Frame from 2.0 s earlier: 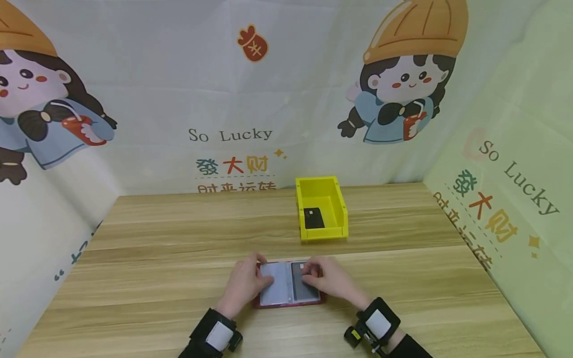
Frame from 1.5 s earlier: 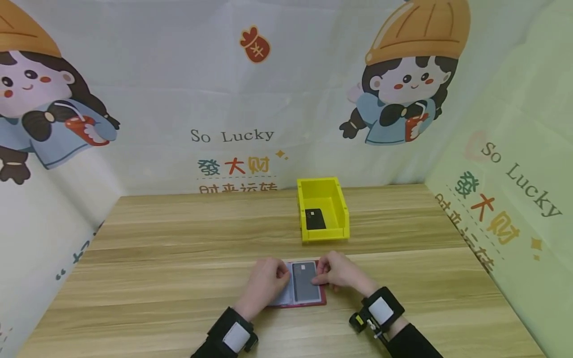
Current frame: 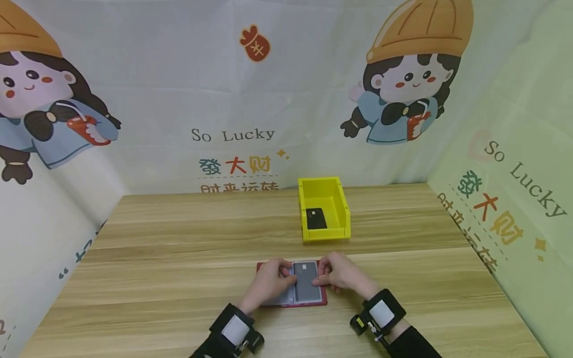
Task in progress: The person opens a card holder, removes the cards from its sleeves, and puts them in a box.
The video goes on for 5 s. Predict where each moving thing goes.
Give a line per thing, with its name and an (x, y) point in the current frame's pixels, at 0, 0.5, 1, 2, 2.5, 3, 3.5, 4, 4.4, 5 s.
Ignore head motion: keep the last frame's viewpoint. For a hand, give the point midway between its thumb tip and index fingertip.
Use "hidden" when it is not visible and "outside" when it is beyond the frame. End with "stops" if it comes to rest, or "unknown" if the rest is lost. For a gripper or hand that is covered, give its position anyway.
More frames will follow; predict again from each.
plain black chip card: (307, 281) (307, 281) (306, 282) (305, 282) (299, 282) (293, 283) (290, 282) (280, 279) (284, 275) (296, 271)
left hand: (287, 266) (287, 266) (287, 266) (283, 270) (280, 271) (273, 271) (269, 272) (262, 268) (266, 266) (278, 263)
right hand: (309, 274) (309, 274) (308, 274) (308, 273) (308, 274) (308, 274) (308, 274) (308, 274) (302, 265) (297, 267)

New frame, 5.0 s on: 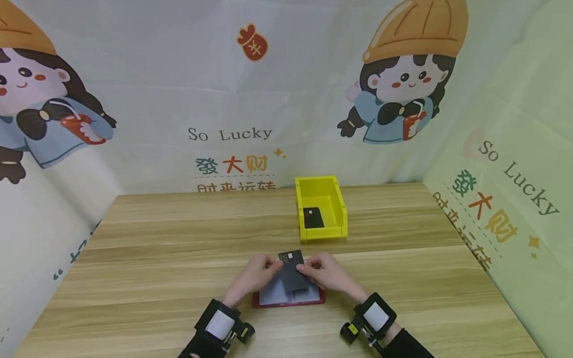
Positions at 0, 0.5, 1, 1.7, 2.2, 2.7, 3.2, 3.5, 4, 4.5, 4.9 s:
plain black chip card: (294, 271) (305, 265) (312, 254) (318, 227) (319, 215) (317, 209) (315, 212) (314, 215) stops
left hand: (275, 263) (279, 260) (290, 271) stops
right hand: (294, 266) (304, 261) (311, 251) (316, 227) (317, 216) (315, 209) (310, 210) stops

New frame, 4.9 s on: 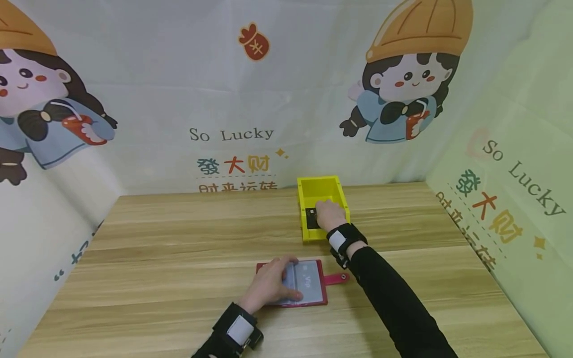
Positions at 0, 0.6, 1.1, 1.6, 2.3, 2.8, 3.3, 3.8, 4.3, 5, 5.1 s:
left hand: (293, 272) (293, 272) (292, 271) (291, 270) (284, 263) (276, 260) (270, 266) (264, 260) (282, 267) stops
right hand: (310, 212) (305, 224) (298, 260) (301, 262) (302, 266) (293, 264) (288, 272) (286, 273) (306, 273) stops

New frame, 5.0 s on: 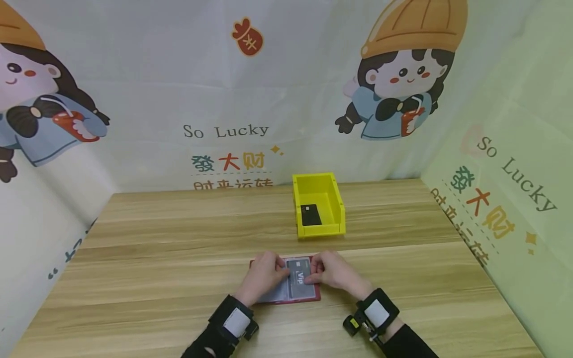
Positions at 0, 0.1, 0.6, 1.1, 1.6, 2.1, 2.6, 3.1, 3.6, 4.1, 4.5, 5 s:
black VIP card: (301, 278) (301, 278) (301, 278) (301, 279) (300, 279) (301, 279) (300, 279) (297, 278) (285, 279) (273, 280) (277, 278) (291, 271)
left hand: (281, 265) (281, 266) (281, 268) (279, 265) (279, 263) (277, 268) (277, 268) (274, 268) (265, 269) (254, 269) (258, 268) (268, 263)

